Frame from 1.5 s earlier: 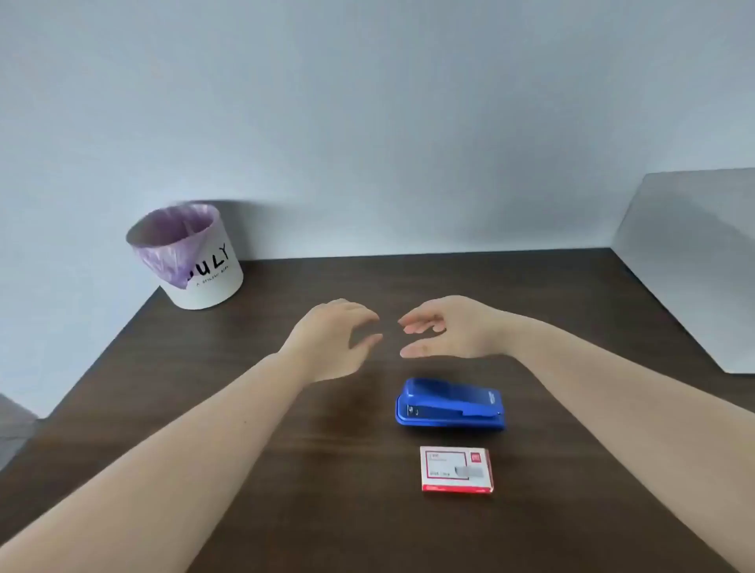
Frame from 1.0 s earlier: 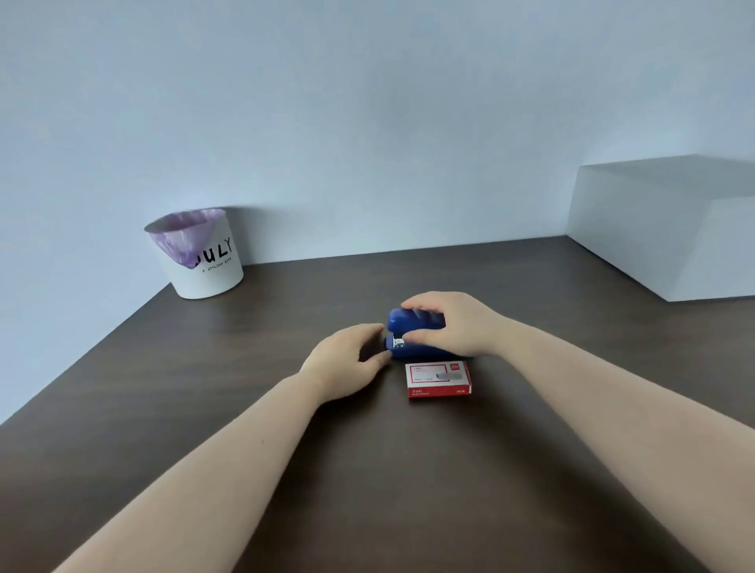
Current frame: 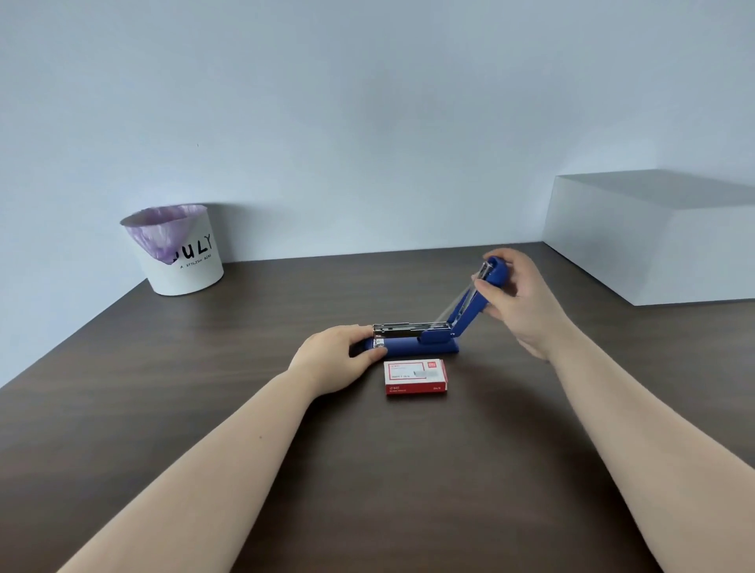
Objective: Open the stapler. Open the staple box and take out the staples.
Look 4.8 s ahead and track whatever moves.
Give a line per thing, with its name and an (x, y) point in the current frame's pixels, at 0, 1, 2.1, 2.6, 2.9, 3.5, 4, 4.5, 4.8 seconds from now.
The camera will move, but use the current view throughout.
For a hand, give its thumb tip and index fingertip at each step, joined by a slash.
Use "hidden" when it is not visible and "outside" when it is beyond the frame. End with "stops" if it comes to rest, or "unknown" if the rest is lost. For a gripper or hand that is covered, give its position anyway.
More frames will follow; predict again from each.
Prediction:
blue stapler: (427, 336) (419, 340) (408, 335) stops
red and white staple box: (415, 377) (415, 377) (409, 358) (397, 353) (398, 352) (395, 358) stops
small strip of staples: hidden hidden hidden hidden (425, 360) (428, 363) (426, 363) (441, 324) (423, 330)
left hand: (381, 345)/(378, 335) (372, 341)/(370, 328) (399, 375)/(401, 348) (375, 368)/(378, 342) (371, 372)/(373, 340) (366, 381)/(366, 351) (370, 380)/(368, 351) (371, 381)/(367, 353) (376, 384)/(372, 354)
right hand: (475, 283)/(482, 260) (441, 332)/(434, 324) (431, 377)/(416, 352) (435, 372)/(427, 348) (442, 376)/(438, 346) (438, 371)/(429, 339) (429, 355)/(423, 361) (444, 327)/(446, 328) (428, 337)/(429, 338)

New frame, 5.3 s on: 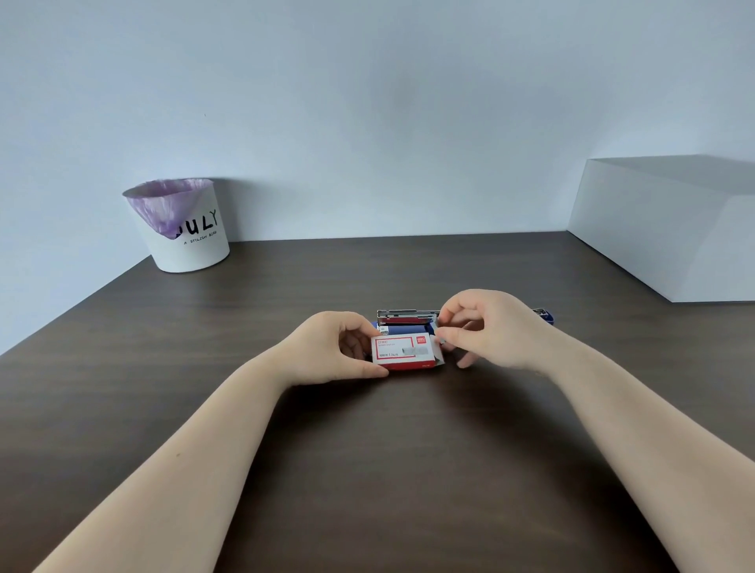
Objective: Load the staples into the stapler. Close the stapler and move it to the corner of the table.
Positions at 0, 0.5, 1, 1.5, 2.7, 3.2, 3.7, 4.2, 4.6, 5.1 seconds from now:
red and white staple box: (406, 351) (404, 350) (403, 349) (416, 362) stops
small strip of staples: (435, 324) (434, 321) (435, 315) (443, 295) (428, 314) (421, 312) hidden hidden hidden hidden
left hand: (384, 374)/(383, 343) (382, 373)/(381, 343) (387, 371)/(383, 341) (398, 379)/(399, 333) (366, 331)/(374, 310) (372, 338)/(378, 311) (374, 340)/(379, 311) (375, 341)/(382, 314) (381, 340)/(379, 319) (381, 340)/(384, 324)
right hand: (438, 331)/(438, 326) (435, 329)/(438, 325) (439, 322)/(439, 319) (454, 295)/(446, 295) (440, 301)/(429, 309) (430, 304)/(422, 307) (437, 308)/(437, 327) (417, 315)/(407, 315) (462, 336)/(466, 318) (472, 316)/(482, 281)

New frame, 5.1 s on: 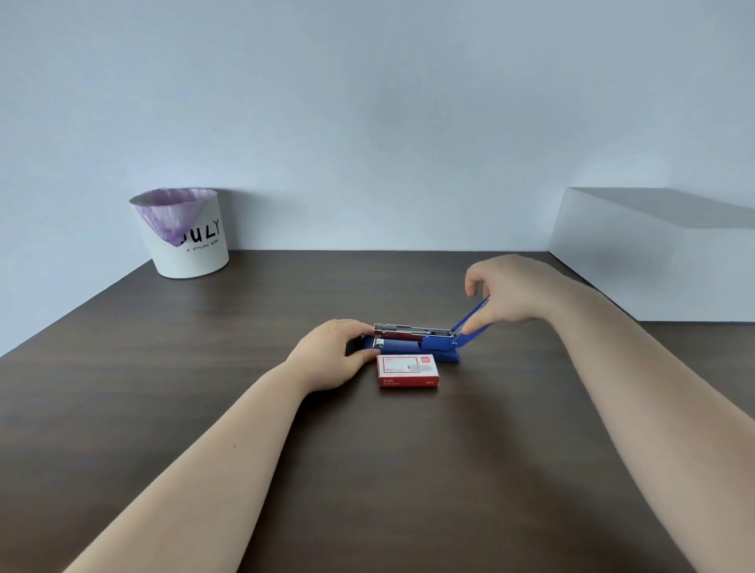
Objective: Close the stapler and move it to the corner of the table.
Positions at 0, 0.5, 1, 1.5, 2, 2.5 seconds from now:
blue stapler: (420, 341) (398, 332) (416, 332) (513, 312) (542, 281) (549, 253)
left hand: (376, 348)/(378, 334) (377, 347)/(378, 335) (380, 344)/(372, 322) (460, 290)/(453, 300) (511, 287)/(500, 293) (513, 278)/(503, 289)
right hand: (460, 328)/(469, 296) (402, 331)/(395, 317) (439, 335)/(435, 324) (537, 317)/(542, 316) (556, 285)/(566, 287) (569, 261)/(568, 262)

